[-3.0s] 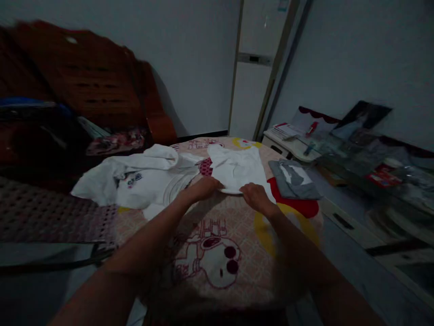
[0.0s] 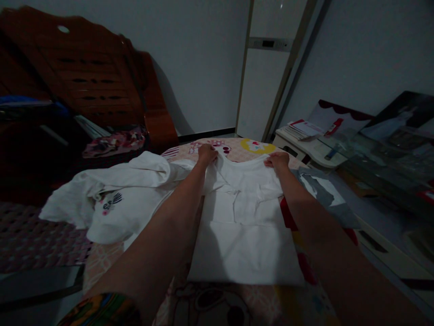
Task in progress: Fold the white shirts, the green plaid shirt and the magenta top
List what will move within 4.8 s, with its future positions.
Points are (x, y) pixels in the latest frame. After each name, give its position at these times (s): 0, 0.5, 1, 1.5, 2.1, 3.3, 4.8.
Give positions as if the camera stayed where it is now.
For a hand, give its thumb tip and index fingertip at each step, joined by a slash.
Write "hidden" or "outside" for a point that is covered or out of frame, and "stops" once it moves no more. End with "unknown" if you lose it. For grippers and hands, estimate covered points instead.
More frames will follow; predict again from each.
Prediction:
left hand: (214, 156)/(215, 154) (212, 156)/(215, 149) (203, 175)/(204, 171) (211, 168)/(212, 166) (216, 164)/(216, 157) (212, 173)/(217, 166) (213, 173)/(219, 169)
right hand: (266, 158)/(268, 155) (260, 164)/(256, 160) (232, 194)/(228, 187) (234, 190)/(229, 189) (245, 191)/(243, 184) (247, 174)/(245, 172) (216, 157)/(215, 158)

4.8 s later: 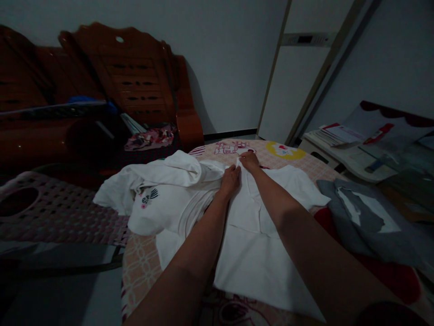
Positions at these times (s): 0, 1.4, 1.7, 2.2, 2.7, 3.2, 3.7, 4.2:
left hand: (238, 175)/(243, 171) (262, 190)/(264, 184) (265, 199)/(267, 183) (268, 206)/(275, 191) (274, 208)/(280, 193) (278, 189)/(279, 186) (271, 188)/(266, 186) (254, 182)/(255, 179)
right hand: (241, 159)/(239, 159) (269, 212)/(262, 210) (265, 215)/(262, 217) (296, 197)/(290, 190) (296, 198)/(292, 195) (296, 193)/(292, 192) (279, 198)/(274, 199) (286, 194)/(282, 193)

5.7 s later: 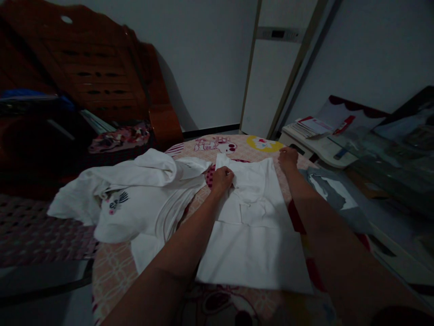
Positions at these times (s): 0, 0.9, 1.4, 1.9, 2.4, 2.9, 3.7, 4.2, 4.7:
left hand: (230, 175)/(232, 175) (228, 176)/(228, 174) (228, 176)/(228, 174) (229, 174)/(230, 170) (239, 183)/(241, 175) (232, 217)/(232, 215) (234, 229)/(234, 221) stops

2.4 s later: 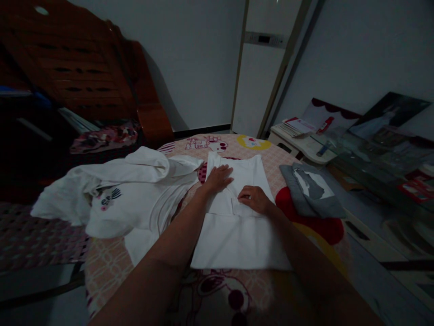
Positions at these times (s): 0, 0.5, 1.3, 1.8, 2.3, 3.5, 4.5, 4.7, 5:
plain white T-shirt: (239, 205) (239, 205) (239, 202) (239, 203) (240, 203) (241, 191) (238, 185) stops
left hand: (230, 179)/(232, 172) (224, 210)/(224, 209) (226, 222)/(225, 214) (226, 222)/(226, 213) (229, 221)/(227, 215) (222, 169)/(225, 166) (224, 178)/(227, 171) (225, 182)/(227, 175) (213, 177)/(213, 167)
right hand: (240, 199)/(238, 202) (259, 220)/(258, 214) (255, 200)/(258, 200) (249, 198)/(248, 201) (259, 201)/(255, 199) (260, 171)/(257, 168) (251, 177)/(250, 172) (249, 184)/(249, 177) (261, 183)/(260, 176)

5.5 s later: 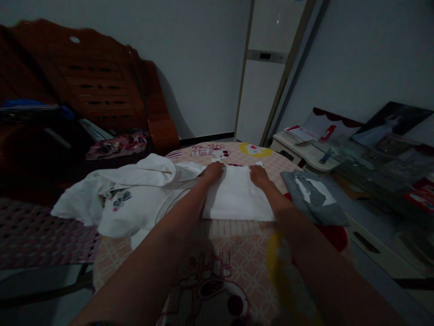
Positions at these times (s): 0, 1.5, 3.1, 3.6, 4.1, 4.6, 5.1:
plain white T-shirt: (238, 191) (239, 191) (240, 192) (239, 192) (240, 191) (241, 196) (241, 200)
left hand: (221, 171)/(223, 167) (233, 190)/(230, 177) unknown
right hand: (252, 172)/(249, 170) (247, 189)/(250, 180) (260, 171)/(262, 172) (260, 172)/(262, 170) (261, 168)/(264, 165) (273, 191)/(273, 188) (272, 194)/(273, 191)

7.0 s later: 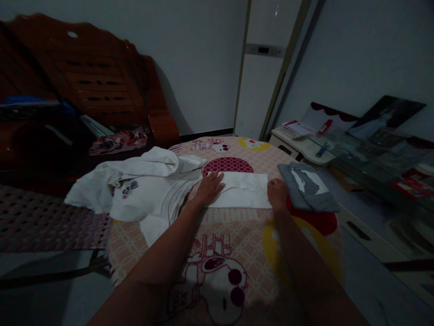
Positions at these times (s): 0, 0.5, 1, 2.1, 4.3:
plain white T-shirt: (238, 190) (239, 190) (238, 190) (239, 190) (309, 183)
left hand: (223, 184)/(223, 175) (222, 184)/(223, 176) (223, 185)/(224, 176) (212, 182)/(210, 181) (306, 164)/(312, 149)
right hand: (269, 182)/(267, 183) (269, 184)/(270, 188) (255, 184)/(254, 177) (263, 184)/(264, 182) (327, 199)/(322, 204)

